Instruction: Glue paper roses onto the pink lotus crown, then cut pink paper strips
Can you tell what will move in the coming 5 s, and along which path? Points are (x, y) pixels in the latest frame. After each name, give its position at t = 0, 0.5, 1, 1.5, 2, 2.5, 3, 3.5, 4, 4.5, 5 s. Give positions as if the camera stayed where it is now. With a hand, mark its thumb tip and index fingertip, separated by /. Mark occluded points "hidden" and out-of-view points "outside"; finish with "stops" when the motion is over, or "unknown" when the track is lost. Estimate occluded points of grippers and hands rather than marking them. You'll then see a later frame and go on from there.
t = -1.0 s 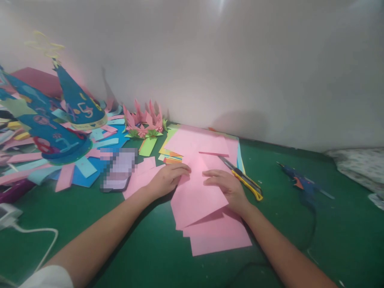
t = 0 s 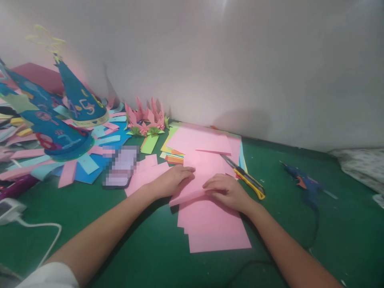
left hand: (191, 178)/(195, 180) (192, 178)/(193, 172) (191, 179)/(194, 180) stops
right hand: (207, 190)/(204, 193) (202, 180)/(214, 185) (204, 181)/(213, 185) (205, 181)/(200, 172) (205, 181)/(197, 179) (204, 181)/(197, 179) (205, 182)/(197, 179) (200, 194)/(194, 192) (196, 199)/(188, 196) (187, 213)/(178, 200) (180, 213)/(172, 203)

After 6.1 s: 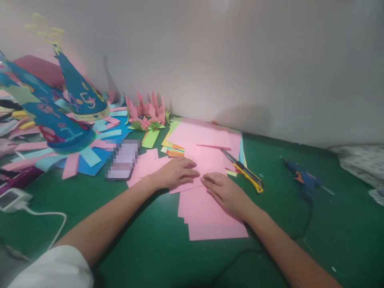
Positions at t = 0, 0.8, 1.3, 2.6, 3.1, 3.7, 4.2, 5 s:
yellow utility knife: (246, 174) (246, 174) (246, 174) (242, 168) (247, 162) (230, 172) (232, 175) (233, 176)
left hand: (195, 181)/(198, 176) (195, 181)/(198, 176) (194, 179)/(198, 176) (198, 184)/(200, 174) (197, 193)/(201, 172) (196, 190)/(203, 177) (197, 190)/(203, 175) (192, 173)/(201, 173)
right hand: (209, 190)/(200, 181) (222, 186)/(216, 189) (194, 200)/(186, 191) (246, 173)/(238, 160) (258, 175)/(247, 157) (244, 180)/(226, 169) (230, 181)/(217, 176) (225, 180)/(214, 177)

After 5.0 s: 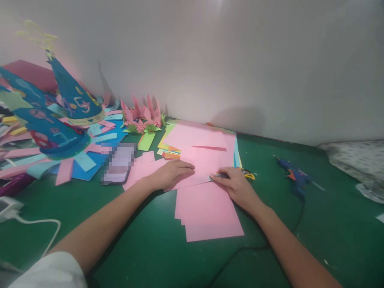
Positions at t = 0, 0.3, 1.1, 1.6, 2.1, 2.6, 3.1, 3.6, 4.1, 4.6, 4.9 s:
yellow utility knife: (227, 175) (227, 176) (224, 180) (222, 184) (216, 186) (215, 187) (210, 186) (206, 186) (203, 187) (207, 186) (199, 189)
left hand: (188, 174)/(196, 174) (187, 174)/(196, 173) (189, 174)/(196, 173) (190, 174)/(196, 174) (190, 174)/(195, 174) (189, 174)/(195, 175) (189, 174)/(194, 175) (189, 174)/(194, 175) (190, 174)/(195, 175) (189, 173)/(194, 175) (181, 170)/(194, 173)
right hand: (220, 179)/(209, 177) (221, 179)/(209, 177) (217, 184)/(206, 180) (216, 185)/(206, 183) (210, 187)/(205, 185) (211, 188)/(207, 190) (204, 188)/(200, 191) (199, 188)/(196, 192) (198, 190)/(196, 194) (202, 188)/(198, 192) (193, 191)/(190, 194)

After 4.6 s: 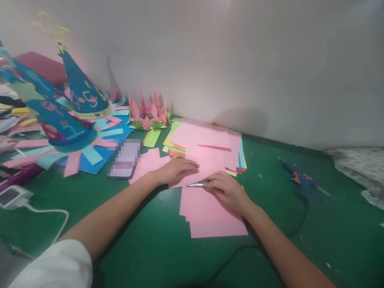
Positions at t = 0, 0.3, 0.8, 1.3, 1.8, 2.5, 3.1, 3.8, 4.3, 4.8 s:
yellow utility knife: (213, 185) (205, 187) (203, 187) (202, 187) (199, 185) (203, 193) (242, 163) (246, 162) stops
left hand: (194, 172)/(200, 173) (186, 168)/(199, 171) (194, 170)/(197, 173) (191, 168)/(200, 169) (190, 168)/(199, 169) (195, 172)/(199, 173) (198, 188)/(200, 174) (175, 152)/(170, 138) (163, 146)/(159, 134) (194, 176)/(192, 158)
right hand: (207, 186)/(203, 190) (199, 189)/(195, 192) (197, 190)/(194, 192) (197, 189)/(193, 192) (195, 188)/(192, 191) (205, 196)/(200, 198) (232, 164)/(229, 161) (210, 180)/(206, 167) stops

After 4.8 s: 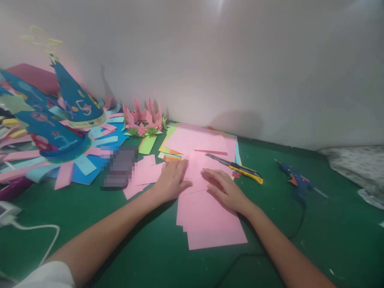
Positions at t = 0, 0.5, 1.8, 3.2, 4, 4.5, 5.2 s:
pink paper sheet: (198, 170) (197, 165) (213, 139) stops
pink paper sheet: (212, 214) (212, 214) (207, 203) (204, 193) (208, 196) (205, 183) (205, 180)
wide pink paper strip: (180, 185) (151, 177) stops
left hand: (190, 183)/(188, 164) (187, 176)/(189, 167) (191, 182)/(192, 165) (187, 167)/(181, 157) (190, 170)/(185, 164) stops
right hand: (208, 185)/(203, 171) (204, 171)/(202, 162) (207, 173)/(202, 164) (217, 165)/(219, 153) (198, 187)/(195, 185) (191, 199)/(185, 185) (233, 165)/(234, 156)

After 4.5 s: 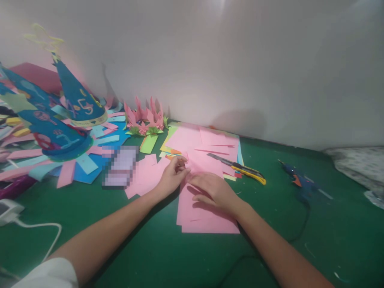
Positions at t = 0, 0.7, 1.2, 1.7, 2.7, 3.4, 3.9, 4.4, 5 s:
pink paper sheet: (206, 183) (206, 180) (205, 191) (207, 199) (209, 197) (208, 197) (208, 197) (210, 200) (210, 202)
left hand: (190, 169)/(186, 163) (190, 169)/(185, 162) (188, 172)/(187, 162) (195, 168)/(191, 170) (199, 174)/(188, 169) (198, 178)/(189, 171) (200, 178)/(196, 177) (199, 180)/(194, 179) (198, 182)/(198, 173)
right hand: (192, 199)/(187, 185) (236, 165)/(236, 156) (215, 167)/(209, 157) (201, 182)/(197, 180) (201, 180)/(199, 178) (203, 177)/(200, 174) (202, 178)/(200, 175) (205, 171)/(206, 178) (204, 171)/(207, 177)

